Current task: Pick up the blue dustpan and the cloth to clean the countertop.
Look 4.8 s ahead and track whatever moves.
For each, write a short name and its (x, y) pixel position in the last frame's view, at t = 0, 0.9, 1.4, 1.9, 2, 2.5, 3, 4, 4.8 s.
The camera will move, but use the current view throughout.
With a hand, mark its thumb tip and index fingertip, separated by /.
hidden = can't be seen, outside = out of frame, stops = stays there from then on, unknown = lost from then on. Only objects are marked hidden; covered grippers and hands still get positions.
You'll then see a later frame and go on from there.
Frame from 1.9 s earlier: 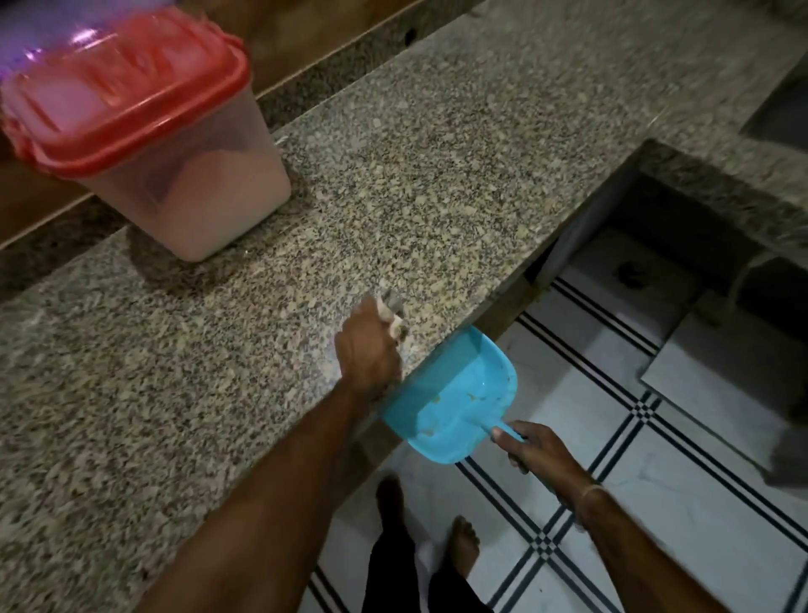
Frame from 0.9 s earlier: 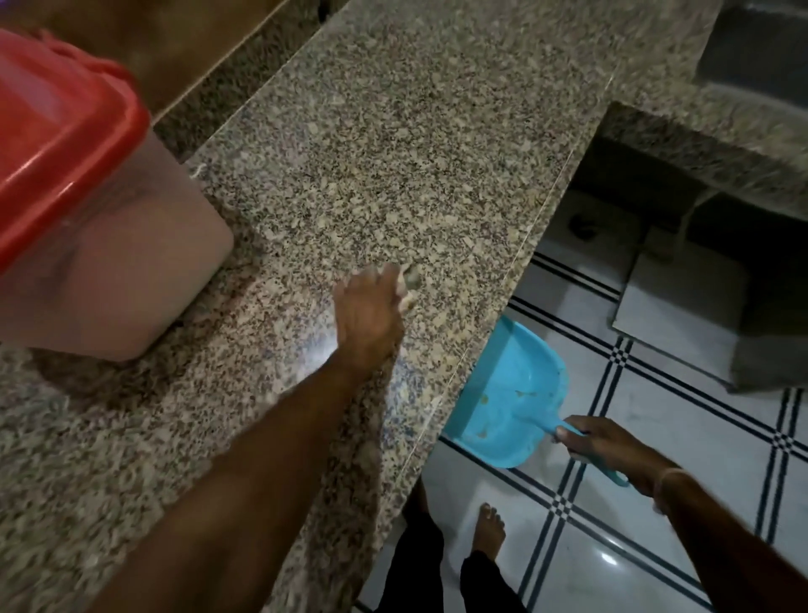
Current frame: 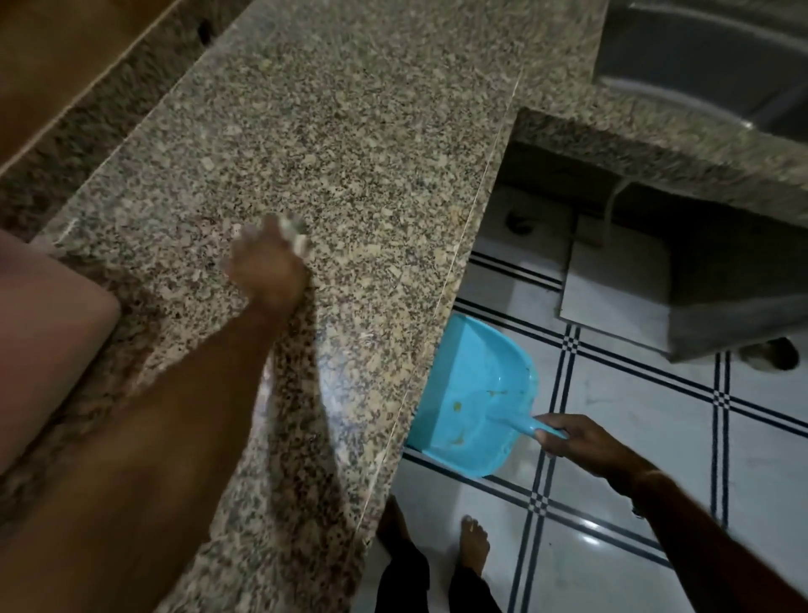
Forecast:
blue plastic dustpan: (472, 397) (476, 431) (479, 450) (475, 476) (477, 481) (469, 477) (458, 470) stops
small frayed whitish cloth: (292, 236) (402, 370) (397, 330) (285, 421) (338, 420) (346, 482) (393, 389) (370, 448) (423, 443)
left hand: (304, 252)/(282, 230) (395, 360)/(414, 346) (387, 315)/(394, 315) (280, 416)/(266, 414) (333, 419)/(317, 408) (343, 489)/(329, 486) (393, 397)/(384, 380) (377, 446)/(359, 442) (423, 454)/(420, 435)
right hand: (534, 432)/(523, 431) (543, 473)/(529, 469) (551, 484)/(538, 483) (552, 492)/(538, 493) (553, 495)/(541, 497) (543, 496)/(529, 497) (531, 487)/(519, 491) (527, 486)/(519, 493) (529, 493)/(520, 499)

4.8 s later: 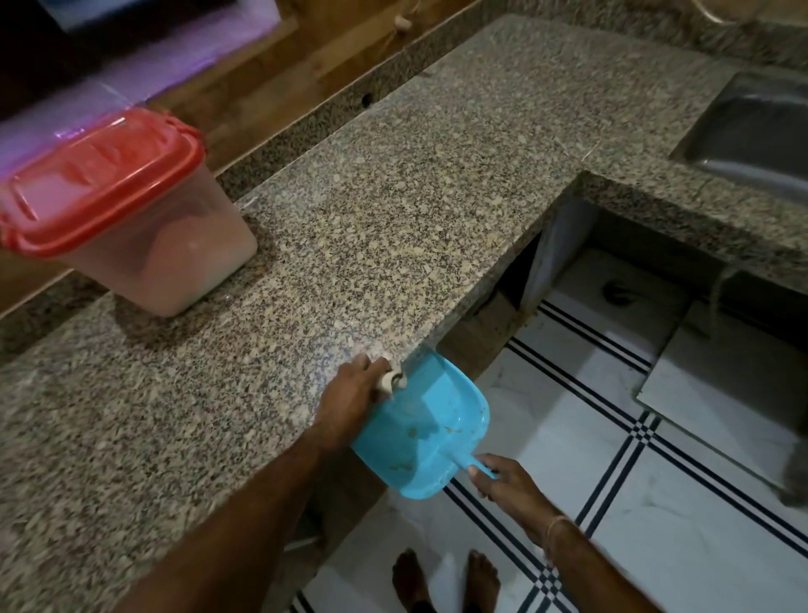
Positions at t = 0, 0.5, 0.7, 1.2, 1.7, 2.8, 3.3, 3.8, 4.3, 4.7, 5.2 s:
blue plastic dustpan: (424, 425) (420, 425) (419, 430) (427, 439) (386, 494) outside outside outside outside outside outside
small frayed whitish cloth: (391, 380) (310, 410) (350, 379) (412, 387) (317, 505) outside outside outside outside outside outside
left hand: (388, 386)/(392, 375) (307, 420)/(299, 405) (344, 380)/(343, 376) (406, 392)/(407, 387) (324, 494)/(317, 504) outside outside outside outside outside outside
right hand: (469, 467)/(463, 472) (467, 465)/(460, 469) (465, 471)/(459, 474) (468, 478)/(461, 479) (422, 540)/(420, 546) outside outside outside outside outside outside

